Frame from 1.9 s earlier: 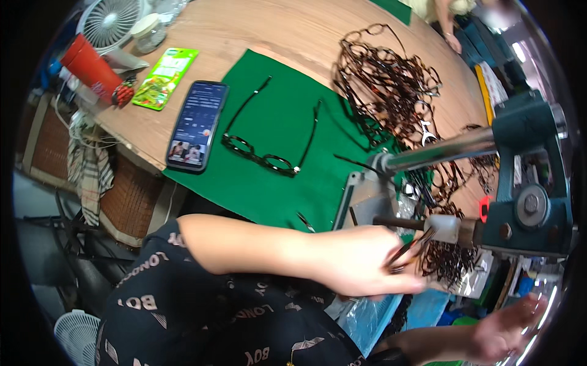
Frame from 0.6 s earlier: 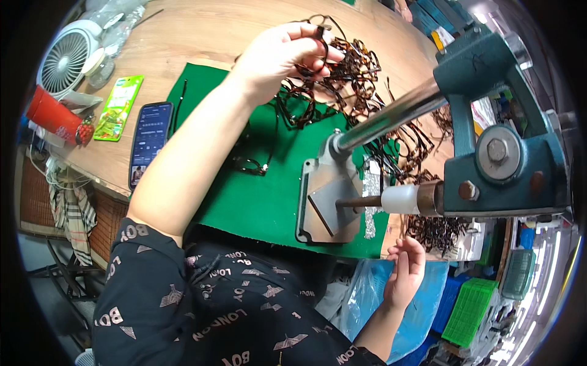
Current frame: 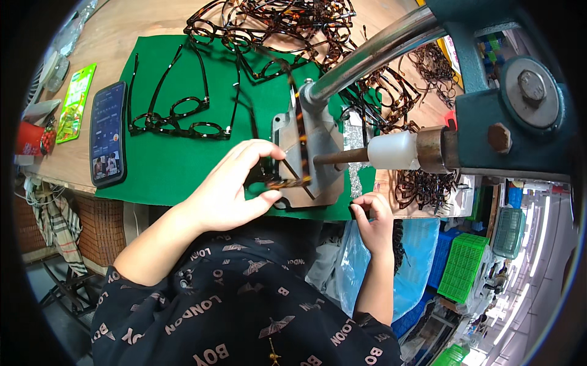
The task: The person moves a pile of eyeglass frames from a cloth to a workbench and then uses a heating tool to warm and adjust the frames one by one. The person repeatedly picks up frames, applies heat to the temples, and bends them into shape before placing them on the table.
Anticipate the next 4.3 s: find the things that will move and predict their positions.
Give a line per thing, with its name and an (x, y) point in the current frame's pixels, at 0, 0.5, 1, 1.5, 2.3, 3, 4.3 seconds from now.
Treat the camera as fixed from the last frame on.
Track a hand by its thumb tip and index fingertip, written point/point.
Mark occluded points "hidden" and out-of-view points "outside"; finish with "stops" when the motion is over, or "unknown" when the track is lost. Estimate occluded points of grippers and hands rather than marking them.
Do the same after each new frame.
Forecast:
round tortoiseshell eyeglass frame: (284, 183) (280, 193) (275, 151) (283, 117) (311, 140) (315, 143) (337, 155)
left hand: (272, 189)/(277, 159) (243, 192)/(246, 181) (248, 228)/(228, 126) (275, 237)/(257, 105) (301, 234)/(305, 132) (302, 232)/(312, 140) (319, 242)/(331, 152)
right hand: (353, 207)/(359, 202) (354, 208)/(359, 204) (355, 205)/(359, 203) (363, 205)/(365, 205) (357, 206)/(360, 205) (361, 212)/(363, 212) (327, 234)/(335, 223)

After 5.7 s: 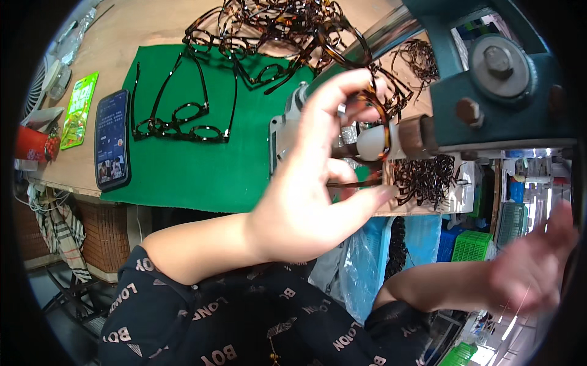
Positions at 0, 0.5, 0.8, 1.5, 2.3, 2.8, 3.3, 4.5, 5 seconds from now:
round tortoiseshell eyeglass frame: (374, 87) (254, 155) (228, 237) (258, 256) (282, 262) (282, 264) (290, 267) (402, 206) (404, 204)
left hand: (377, 186)/(356, 69) (277, 227)/(274, 167) (276, 279)/(262, 277) (299, 274)/(306, 265) (317, 272)/(316, 268) (317, 272)/(318, 270) (333, 273)/(334, 271) (438, 183)/(425, 219) (439, 185)/(437, 215)

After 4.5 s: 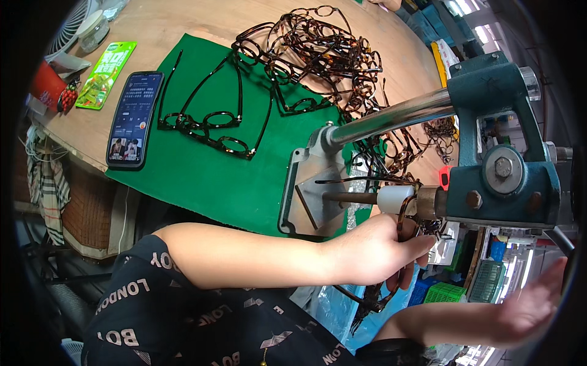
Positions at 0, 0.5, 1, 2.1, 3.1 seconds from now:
round tortoiseshell eyeglass frame: (402, 252) (402, 250) (323, 226) (206, 148) (248, 162)
left hand: (434, 238)/(417, 265) (434, 239)/(427, 264) (362, 238)/(327, 249) (231, 159)/(212, 139) (336, 57)/(362, 66)

